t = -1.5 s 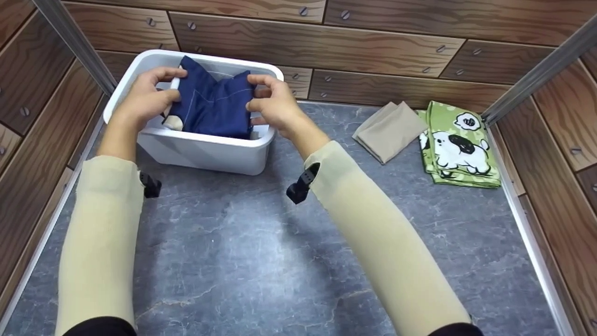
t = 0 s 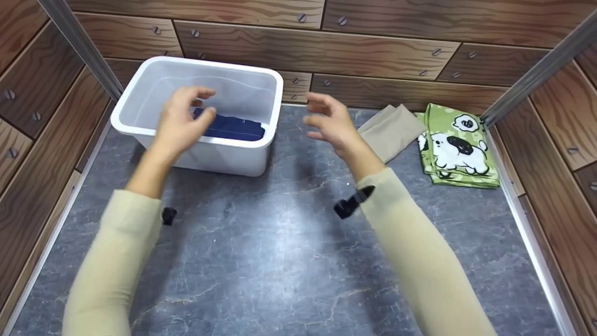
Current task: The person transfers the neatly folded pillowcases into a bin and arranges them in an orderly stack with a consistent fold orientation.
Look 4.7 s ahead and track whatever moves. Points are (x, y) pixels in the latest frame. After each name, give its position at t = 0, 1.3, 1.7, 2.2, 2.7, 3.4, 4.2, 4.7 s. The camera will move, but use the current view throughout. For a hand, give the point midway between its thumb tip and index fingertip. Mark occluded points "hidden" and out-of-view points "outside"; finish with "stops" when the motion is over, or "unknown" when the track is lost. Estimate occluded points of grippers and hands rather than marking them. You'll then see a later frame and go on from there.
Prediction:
beige folded pillowcase: (392, 132) (392, 132) (390, 131) (389, 136) (381, 149) (367, 160) (360, 164) (354, 170)
left hand: (226, 109) (373, 177) (380, 171) (378, 174) (370, 182) (353, 188) (353, 201) (345, 205)
right hand: (314, 115) (383, 161) (386, 167) (383, 173) (376, 186) (366, 197) (370, 196) (364, 204)

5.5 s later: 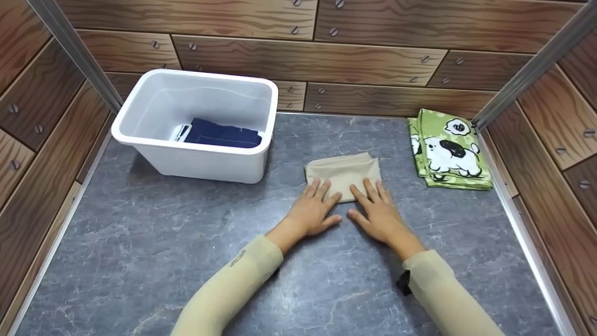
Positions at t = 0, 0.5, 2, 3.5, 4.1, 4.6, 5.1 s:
beige folded pillowcase: (343, 176) (334, 186) (334, 185) (334, 188) stops
left hand: (349, 209) (339, 215) (299, 176) (301, 175) (305, 173) stops
right hand: (357, 203) (351, 209) (388, 178) (390, 182) (387, 178) (381, 178) (380, 179)

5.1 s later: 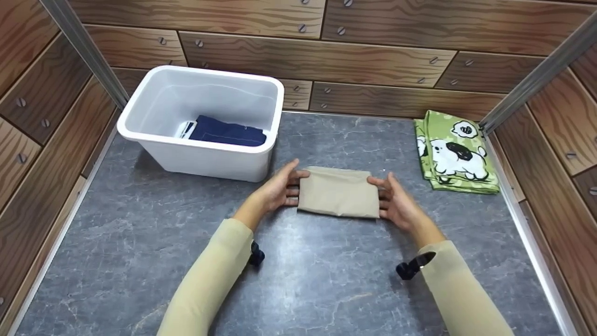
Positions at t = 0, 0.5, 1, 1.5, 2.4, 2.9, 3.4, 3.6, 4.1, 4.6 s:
beige folded pillowcase: (339, 192) (338, 193) (338, 193) (337, 193) (338, 194) (341, 189) (346, 182) (346, 179) (348, 172) (349, 163)
left hand: (313, 173) (312, 175) (318, 187) (316, 192) (316, 191) (317, 186) (320, 179) (320, 176) (322, 169) (321, 160)
right hand: (385, 181) (380, 183) (374, 194) (373, 196) (374, 197) (379, 194) (385, 188) (385, 186) (389, 179) (390, 171)

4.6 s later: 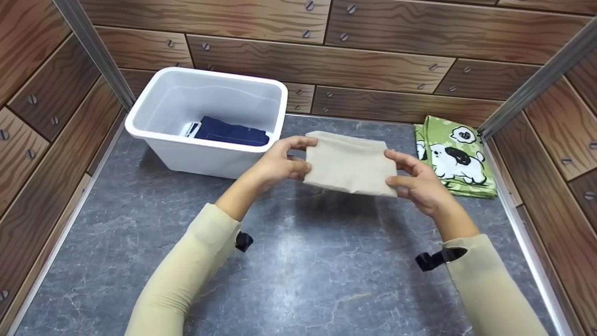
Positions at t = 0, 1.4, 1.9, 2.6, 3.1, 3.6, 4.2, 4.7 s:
beige folded pillowcase: (350, 164) (314, 136) (293, 127) (265, 119) (249, 113) (241, 109) (232, 107) (229, 105)
left hand: (323, 161) (284, 135) (263, 126) (236, 116) (222, 111) (213, 105) (204, 101) (201, 100)
right hand: (390, 173) (360, 146) (342, 137) (316, 128) (301, 122) (291, 122) (283, 122) (281, 120)

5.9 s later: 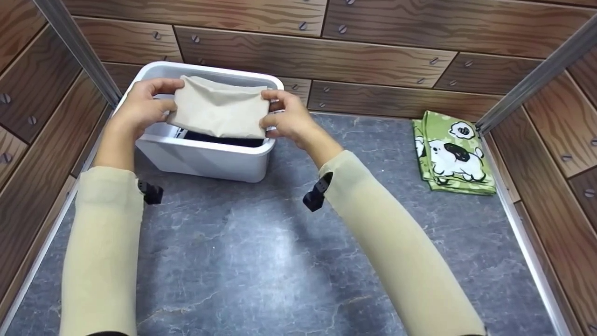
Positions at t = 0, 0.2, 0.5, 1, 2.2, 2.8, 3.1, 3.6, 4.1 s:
beige folded pillowcase: (219, 108) (219, 108) (217, 108) (217, 110) (236, 133) stops
left hand: (192, 103) (191, 102) (191, 102) (191, 103) (201, 101) (303, 146) (345, 177) (378, 196) (404, 204)
right hand: (271, 118) (270, 117) (270, 116) (270, 117) (311, 118) (384, 149) (409, 163) (438, 178) (430, 186)

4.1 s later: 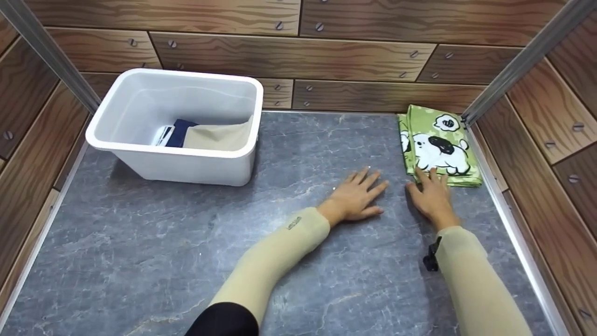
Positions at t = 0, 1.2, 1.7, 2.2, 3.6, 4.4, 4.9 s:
green dog-print pillowcase: (438, 147) (398, 161) (393, 166) (385, 169) (374, 181) (366, 185) (366, 185)
left hand: (392, 199) (384, 203) (379, 205) (388, 223) (358, 199) (369, 214) (367, 222)
right hand: (417, 179) (403, 195) (399, 203) (393, 209) (358, 222) (381, 207) (383, 208)

